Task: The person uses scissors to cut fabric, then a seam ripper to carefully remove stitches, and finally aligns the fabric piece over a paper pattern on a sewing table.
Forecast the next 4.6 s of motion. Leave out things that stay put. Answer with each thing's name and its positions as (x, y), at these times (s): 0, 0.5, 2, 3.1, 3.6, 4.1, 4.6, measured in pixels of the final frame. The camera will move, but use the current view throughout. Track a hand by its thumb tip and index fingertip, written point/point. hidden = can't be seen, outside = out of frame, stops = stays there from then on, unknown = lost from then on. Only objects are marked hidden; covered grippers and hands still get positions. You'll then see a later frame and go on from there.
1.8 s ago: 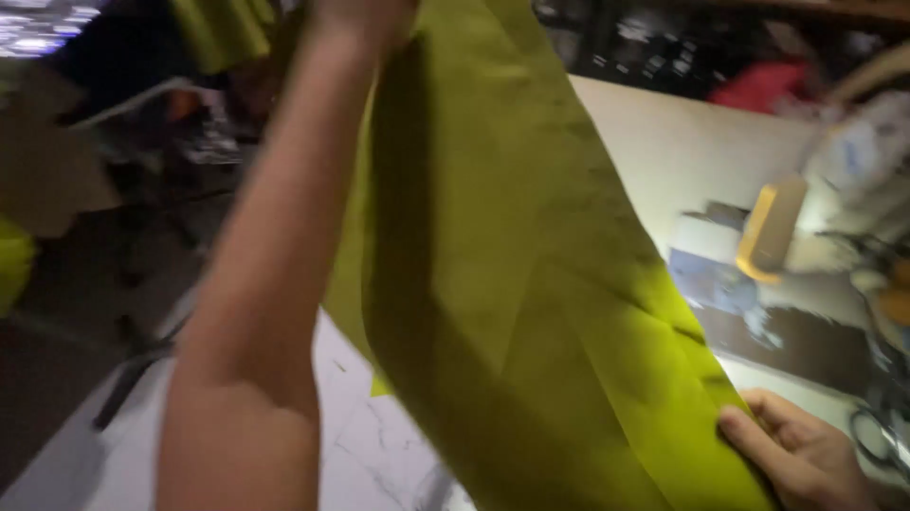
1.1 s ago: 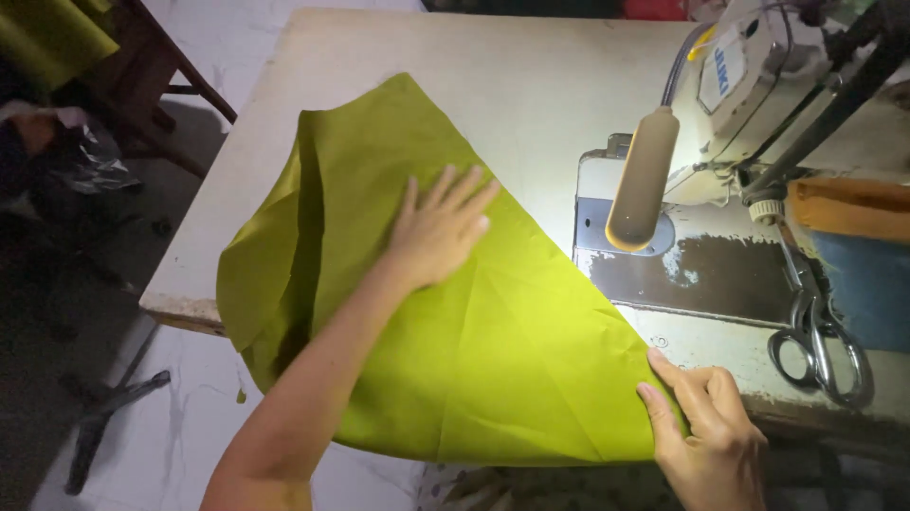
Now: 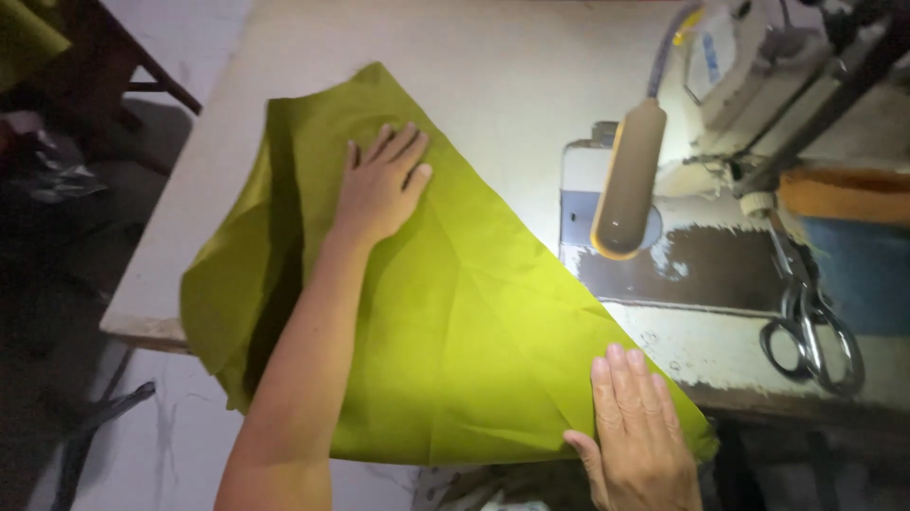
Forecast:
lime green fabric piece: (412, 305) (412, 305) (412, 305) (412, 305) (389, 287) (402, 330) (405, 322)
red-handled seam ripper: hidden hidden hidden hidden (788, 504) (733, 456) (703, 436)
left hand: (432, 166)/(428, 133) (429, 157)/(426, 127) (435, 156)/(440, 134) (758, 324)/(775, 323) (565, 339)/(592, 294) (574, 401)/(594, 347) (578, 415)/(634, 365)
right hand: (565, 433)/(600, 364) (749, 476)/(733, 468) outside unknown

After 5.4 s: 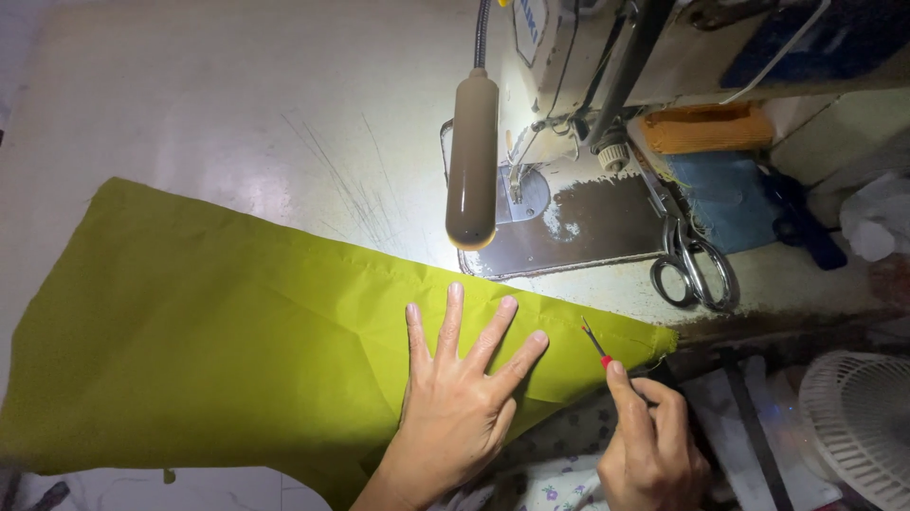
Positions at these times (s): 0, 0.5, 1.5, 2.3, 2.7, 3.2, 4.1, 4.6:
lime green fabric piece: (306, 355) (310, 353) (313, 356) (315, 352) (321, 351) (321, 349) (326, 353) (350, 368)
red-handled seam ripper: (610, 366) (586, 368) (572, 357) (562, 340) (531, 345) (532, 343) (521, 316) (501, 366)
left hand: (510, 396)/(544, 337) (511, 393)/(542, 338) (514, 392)/(539, 333) (505, 390)/(518, 337) (498, 381)/(490, 329) (498, 382)/(491, 327) (495, 385)/(493, 332) (463, 394)/(451, 339)
right hand: (645, 397)/(611, 367) (619, 398)/(587, 372) (604, 391)/(574, 360) (575, 369)/(562, 342) (565, 378)/(535, 347) (566, 391)/(534, 343) (543, 354)/(523, 319) (544, 395)/(504, 365)

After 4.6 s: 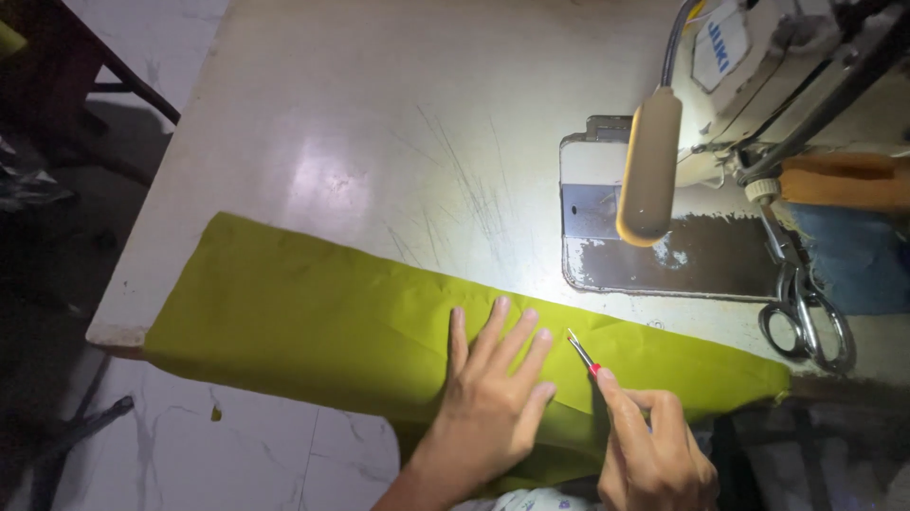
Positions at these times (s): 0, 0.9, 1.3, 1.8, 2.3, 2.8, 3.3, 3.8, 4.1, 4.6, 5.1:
lime green fabric piece: (427, 348) (427, 359) (427, 367) (405, 371) (401, 367) (401, 369) (400, 374) stops
red-handled seam ripper: (597, 370) (596, 373) (583, 346) (549, 376) (547, 374) (543, 355) (515, 369) stops
left hand: (551, 390)/(549, 336) (559, 393)/(555, 346) (545, 396)/(551, 354) (501, 385)/(499, 351) (503, 383)/(501, 349) (505, 384)/(499, 352) (461, 373)/(457, 348) stops
right hand: (638, 408)/(601, 370) (635, 417)/(597, 375) (612, 387)/(591, 351) (594, 416)/(554, 375) (587, 402)/(550, 370) (578, 394)/(547, 360) (565, 406)/(520, 366) (557, 398)/(518, 362) (557, 401)/(517, 362) (562, 407)/(519, 365) (544, 399)/(514, 362)

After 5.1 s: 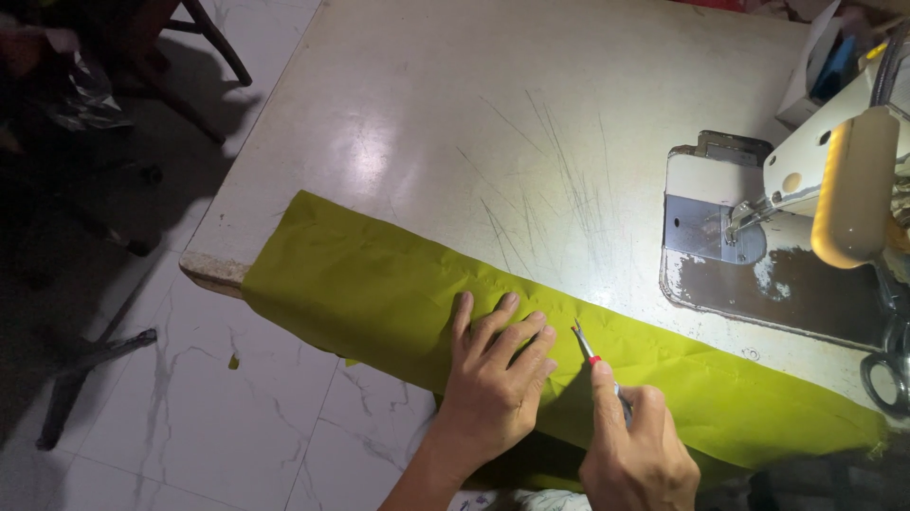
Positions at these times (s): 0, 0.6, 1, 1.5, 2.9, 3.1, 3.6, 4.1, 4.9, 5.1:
lime green fabric piece: (483, 349) (494, 359) (493, 358) (491, 359) (509, 368) (524, 352) (560, 344) stops
red-handled seam ripper: (596, 362) (590, 368) (577, 361) (576, 363) (620, 383) (664, 407) (661, 410) (660, 404) (655, 375) (644, 387)
left hand: (550, 357)/(551, 334) (522, 374)/(545, 338) (536, 358)/(540, 335) (535, 358)/(540, 337) (546, 369)/(546, 342) (610, 381)/(616, 364) (606, 376)/(631, 367) (602, 378)/(630, 367) (620, 380)/(623, 364) (616, 377)/(609, 356)
right hand: (627, 400)/(601, 359) (622, 400)/(597, 367) (620, 408)/(585, 361) (619, 413)/(581, 361) (641, 416)/(626, 379) (692, 447)/(672, 407) (712, 467)/(672, 410) (711, 468)/(670, 405) (681, 420)/(664, 384) (677, 421)/(652, 391)

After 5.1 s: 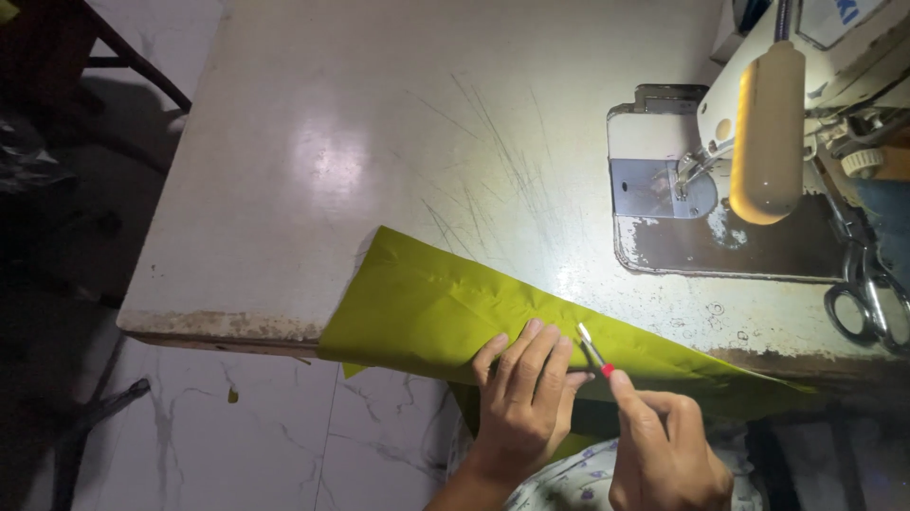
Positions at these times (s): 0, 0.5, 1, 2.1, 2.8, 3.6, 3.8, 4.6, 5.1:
lime green fabric piece: (519, 348) (516, 346) (515, 350) (525, 357) (525, 357) (524, 356) (527, 358) stops
red-handled seam ripper: (609, 370) (596, 367) (581, 355) (572, 361) (572, 364) (590, 375) (585, 373) (575, 362) (599, 363)
left hand: (580, 365)/(568, 345) (570, 365)/(569, 345) (561, 370)/(567, 349) (536, 355)/(515, 329) (534, 354)/(515, 329) (503, 361)/(533, 334) (493, 362)/(540, 337) (506, 354)/(536, 337) (517, 334)/(474, 282)
right hand: (646, 400)/(616, 373) (644, 404)/(604, 366) (613, 388)/(589, 356) (625, 403)/(582, 359) (616, 394)/(580, 359) (645, 407)/(594, 369) (639, 400)/(593, 371) (617, 394)/(581, 358) (634, 402)/(604, 365)

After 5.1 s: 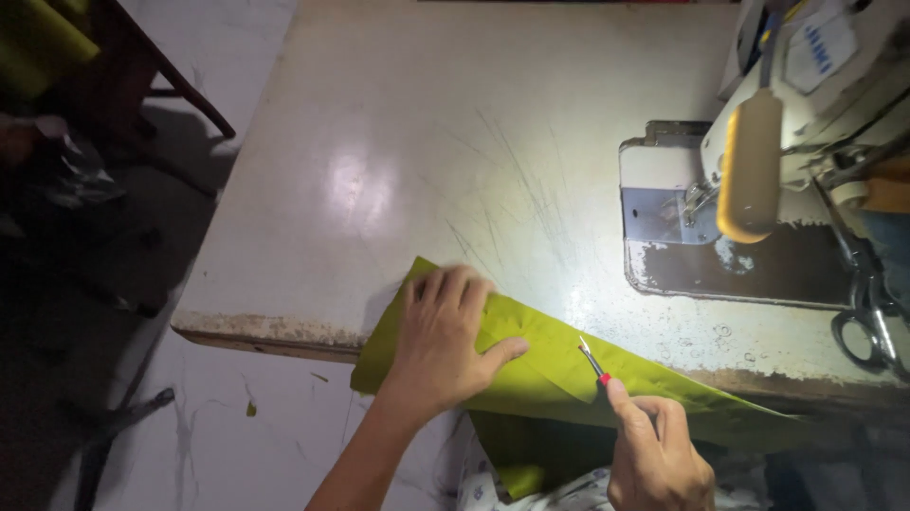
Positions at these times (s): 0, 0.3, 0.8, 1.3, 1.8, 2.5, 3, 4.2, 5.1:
lime green fabric piece: (540, 376) (553, 382) (735, 370) (760, 368) (752, 365) (748, 365) (755, 366) (725, 374) (721, 371)
red-handled seam ripper: (604, 379) (617, 388) (793, 382) (752, 361) (753, 358) (747, 354) (756, 351) (728, 375) (718, 354)
left hand: (528, 349)/(489, 299) (526, 348)/(499, 328) (700, 267)/(706, 236) (728, 310)/(735, 276) (719, 307)/(736, 276) (725, 308)/(734, 273) (729, 311)/(735, 274) (677, 305)/(706, 284) (678, 312)/(708, 292)
right hand: (638, 417)/(609, 380) (650, 427)/(621, 390) (799, 414)/(805, 383) (757, 389)/(760, 360) (758, 387)/(757, 354) (749, 378)/(757, 350) (758, 373)/(762, 345) (734, 401)/(738, 373) (726, 379)/(729, 349)

